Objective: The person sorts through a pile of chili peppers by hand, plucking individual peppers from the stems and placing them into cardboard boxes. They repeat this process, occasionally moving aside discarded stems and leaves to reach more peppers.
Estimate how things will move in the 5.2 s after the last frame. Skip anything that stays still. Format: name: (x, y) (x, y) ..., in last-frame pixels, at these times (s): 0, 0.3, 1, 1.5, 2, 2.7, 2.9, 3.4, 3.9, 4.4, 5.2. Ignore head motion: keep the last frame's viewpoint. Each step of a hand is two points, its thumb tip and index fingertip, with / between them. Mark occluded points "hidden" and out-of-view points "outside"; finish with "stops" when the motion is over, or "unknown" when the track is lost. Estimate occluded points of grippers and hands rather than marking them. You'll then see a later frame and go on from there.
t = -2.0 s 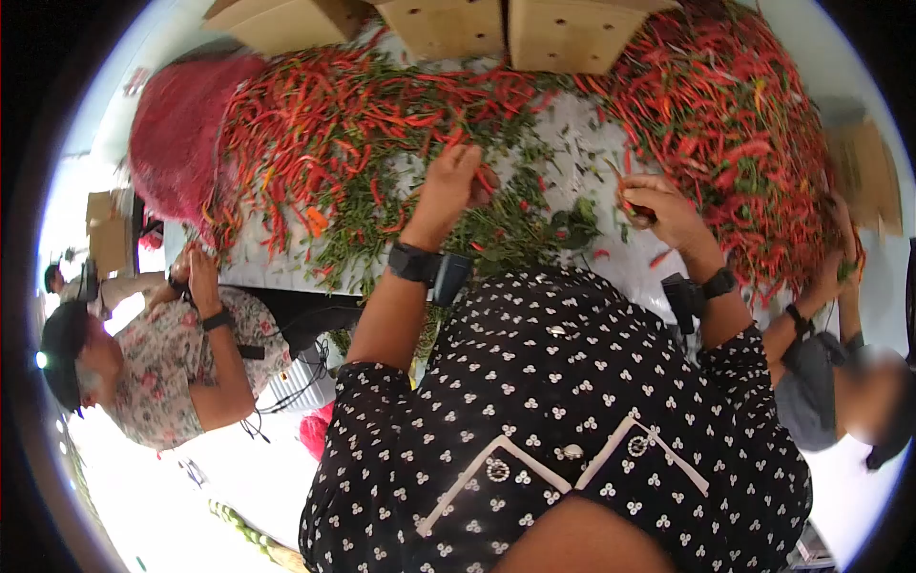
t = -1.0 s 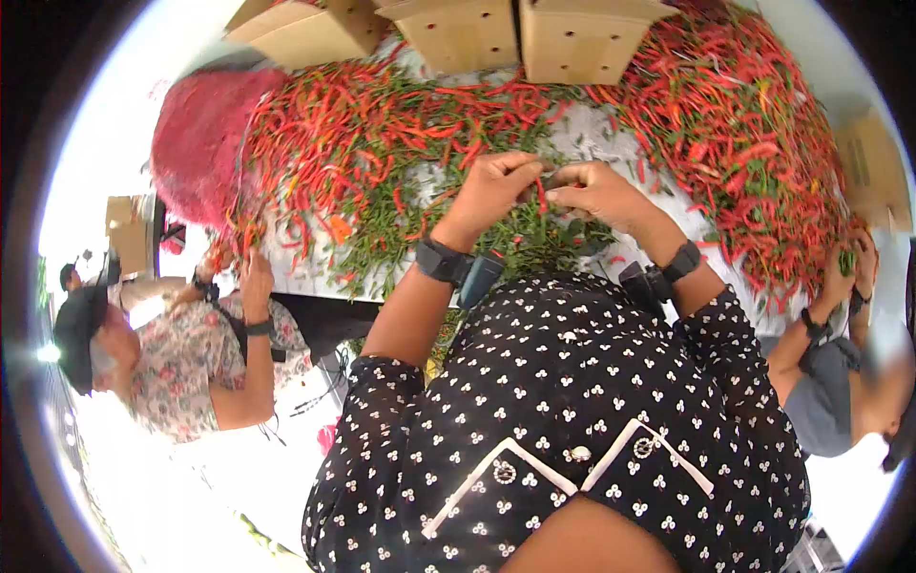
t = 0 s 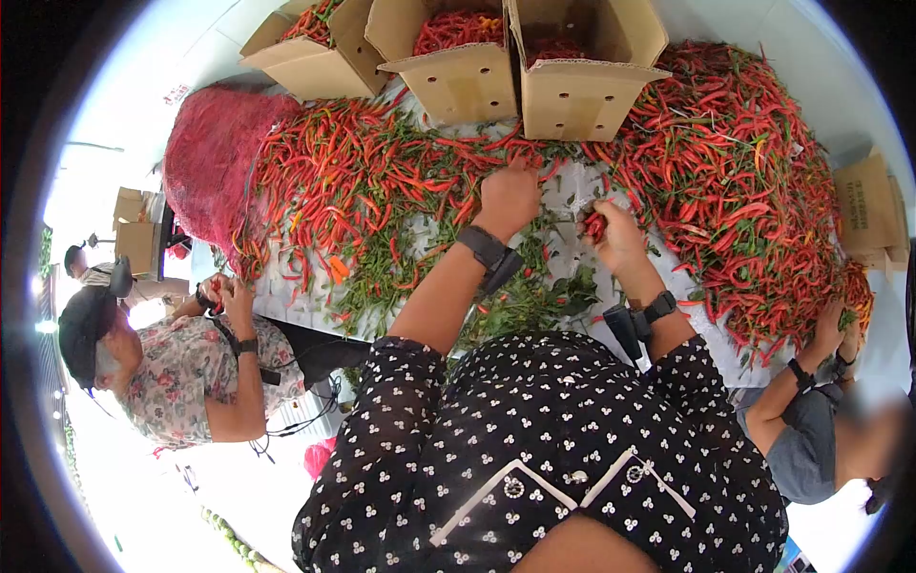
bunch of red chili peppers: (593, 225) (579, 228) (563, 234) (579, 227) (588, 230) (581, 227) (557, 200) (572, 207) (588, 216) (556, 236) (580, 220)
red chili pepper: hidden hidden hidden hidden hidden (533, 178) (533, 200) (536, 214) hidden hidden hidden
left hand: (538, 189)/(535, 174) (520, 209)/(521, 192) (533, 237)/(526, 229) (520, 220)/(513, 226) (522, 177)/(521, 163) (527, 189)/(522, 182) (527, 214)/(524, 208) (519, 226)/(517, 223) (519, 229)/(512, 227) (508, 206)/(519, 212) (539, 249)/(532, 256)
right hand: (597, 201)/(590, 206) (578, 200)/(570, 212) (553, 212)/(552, 216) (578, 197)/(574, 205) (588, 205)/(580, 210) (573, 203)/(573, 209) (542, 198)/(544, 198) (557, 197)/(560, 202) (592, 184)/(587, 197) (547, 215)/(546, 215) (570, 203)/(568, 204)

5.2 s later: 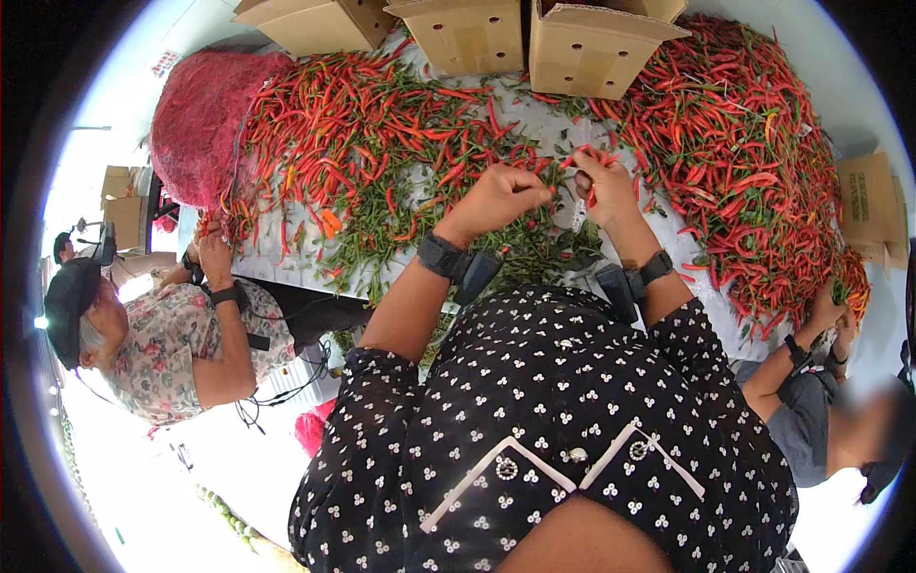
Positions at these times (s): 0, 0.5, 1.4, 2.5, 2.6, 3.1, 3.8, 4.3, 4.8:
bunch of red chili peppers: (590, 172) (589, 184) (581, 180) (578, 185) (576, 186) (707, 294) (642, 227) (592, 181) (582, 195)
red chili pepper: hidden hidden hidden hidden hidden (527, 161) (556, 184) (522, 163) (548, 182)
left hand: (549, 196)/(541, 204) (541, 168)/(532, 159) (554, 204)/(546, 204) (550, 187)/(545, 190) (553, 190)/(546, 196) (527, 176)/(512, 171) (544, 198)/(540, 185) (520, 187)/(512, 178) (533, 197)/(532, 184)
right hand: (580, 154)/(578, 156) (577, 164)/(577, 167) (567, 162)/(570, 169) (565, 171)/(563, 172) (563, 171)/(560, 169) (691, 299)/(696, 307) (627, 217)/(627, 225) (571, 172)/(575, 183) (566, 177)/(565, 180)

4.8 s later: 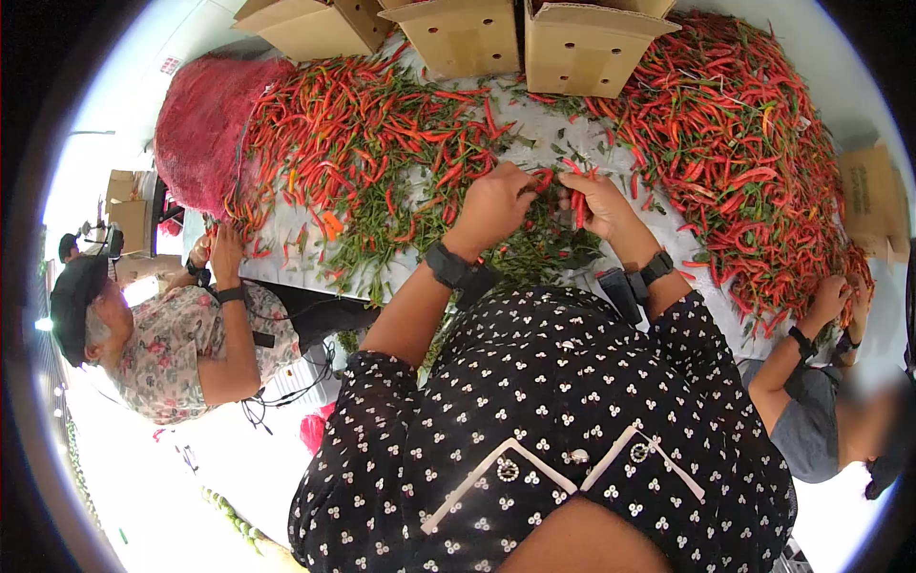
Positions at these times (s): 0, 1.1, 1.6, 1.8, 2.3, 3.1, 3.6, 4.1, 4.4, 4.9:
bunch of red chili peppers: (578, 193) (574, 195) (565, 190) (566, 189) (562, 180) (576, 163) (514, 150) outside hidden hidden
left hand: (530, 196)/(528, 183) (508, 182)/(509, 175) (533, 197)/(527, 190) (531, 198)/(529, 189) (516, 165)/(518, 155) (536, 199)/(530, 206) (497, 170)/(497, 178) (469, 206)/(465, 203) (453, 179)/(442, 169) (481, 200)/(476, 197)
right hand: (562, 176)/(562, 178) (562, 183)/(557, 177) (548, 183)/(550, 183) (542, 183)/(545, 179) (538, 175)/(542, 174) (558, 151)/(560, 153) (487, 163)/(493, 159) outside (470, 122)/(470, 124) (489, 188)/(491, 182)

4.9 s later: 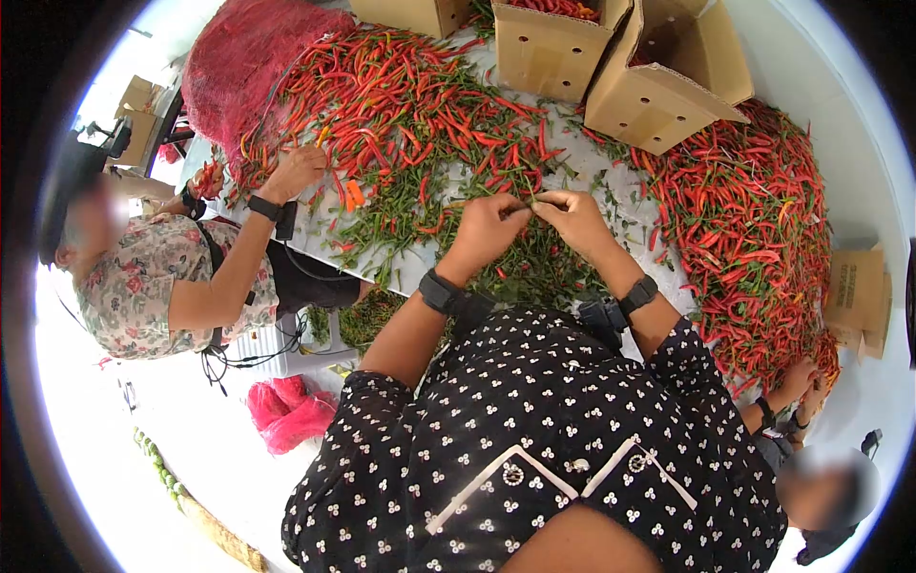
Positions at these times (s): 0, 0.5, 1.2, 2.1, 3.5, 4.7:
bunch of red chili peppers: hidden hidden hidden (577, 261) (552, 202) (658, 141)
left hand: (526, 215)/(520, 211) (537, 226)/(525, 224) (516, 181)/(517, 185) (503, 283)/(499, 270) (508, 215)/(514, 218) (516, 209)/(518, 214)
right hand: (536, 206)/(536, 201) (540, 223)/(545, 225) (546, 201)/(542, 188) (571, 242)/(572, 258) (553, 196)/(548, 197) (645, 137)/(642, 143)

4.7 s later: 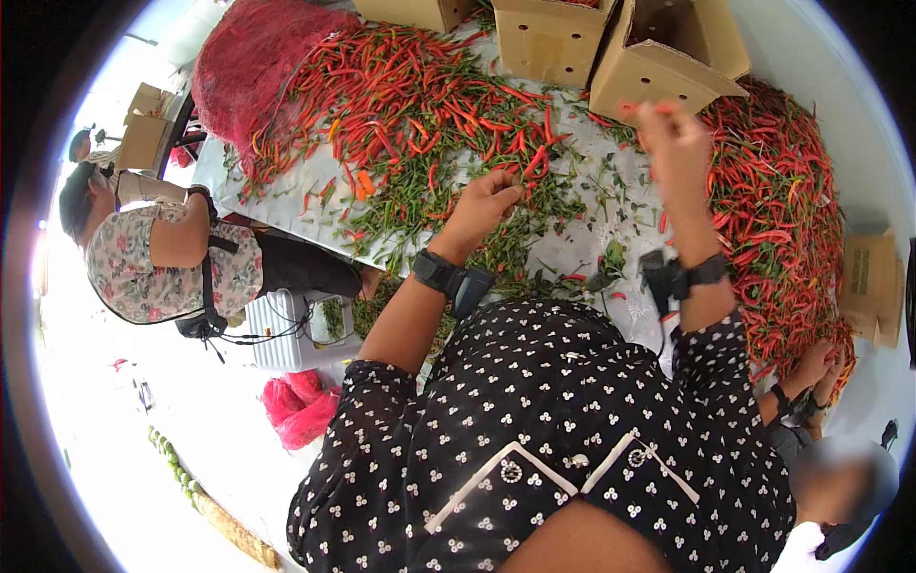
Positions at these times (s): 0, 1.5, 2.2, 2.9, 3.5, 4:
bunch of red chili peppers: (655, 112) (583, 205) (561, 220) (570, 207) (570, 198) (584, 191)
right hand: (642, 107)/(640, 116) (578, 175)/(571, 185) (549, 202)/(548, 210) (563, 214)/(558, 213) (556, 173)/(554, 183) (581, 173)/(577, 179)

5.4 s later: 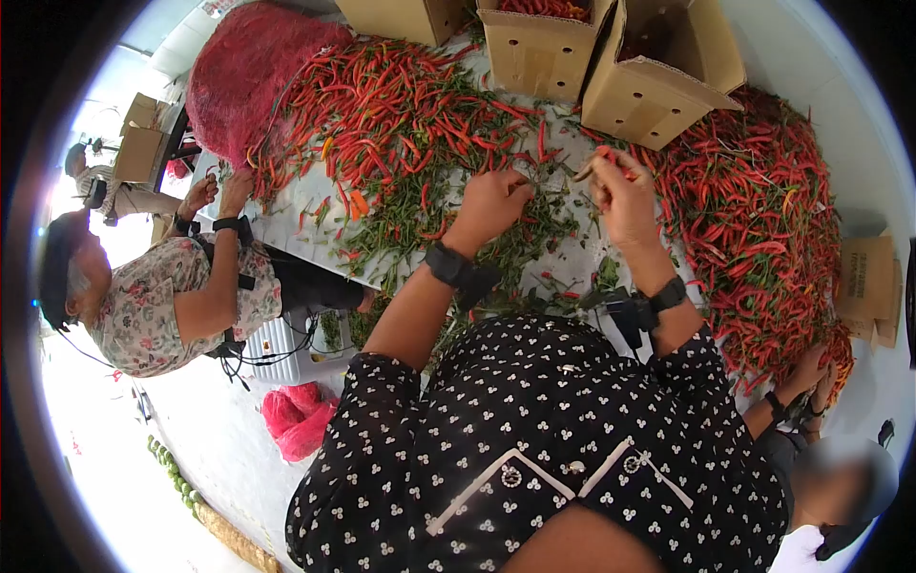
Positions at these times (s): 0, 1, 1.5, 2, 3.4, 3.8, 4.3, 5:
bunch of red chili peppers: (607, 163) (680, 33) (575, 157) (578, 162) (576, 169) (573, 174) (576, 192) (558, 183)
long red chili pepper: (541, 140) (544, 128) (528, 175) hidden hidden hidden hidden hidden
left hand: (525, 189)/(527, 185) (545, 164)/(543, 163) (543, 201)/(543, 204) (544, 211)/(545, 214) (544, 197)/(548, 212) (539, 207)/(541, 214) (496, 174)/(487, 168) (518, 221)/(515, 216)
right hand: (599, 162)/(590, 161) (679, 36)/(668, 43) (552, 160)/(555, 165) (573, 147)/(569, 163) (561, 167)/(559, 173) (577, 159)/(576, 170) (569, 168)/(564, 176) (535, 193)/(539, 189)

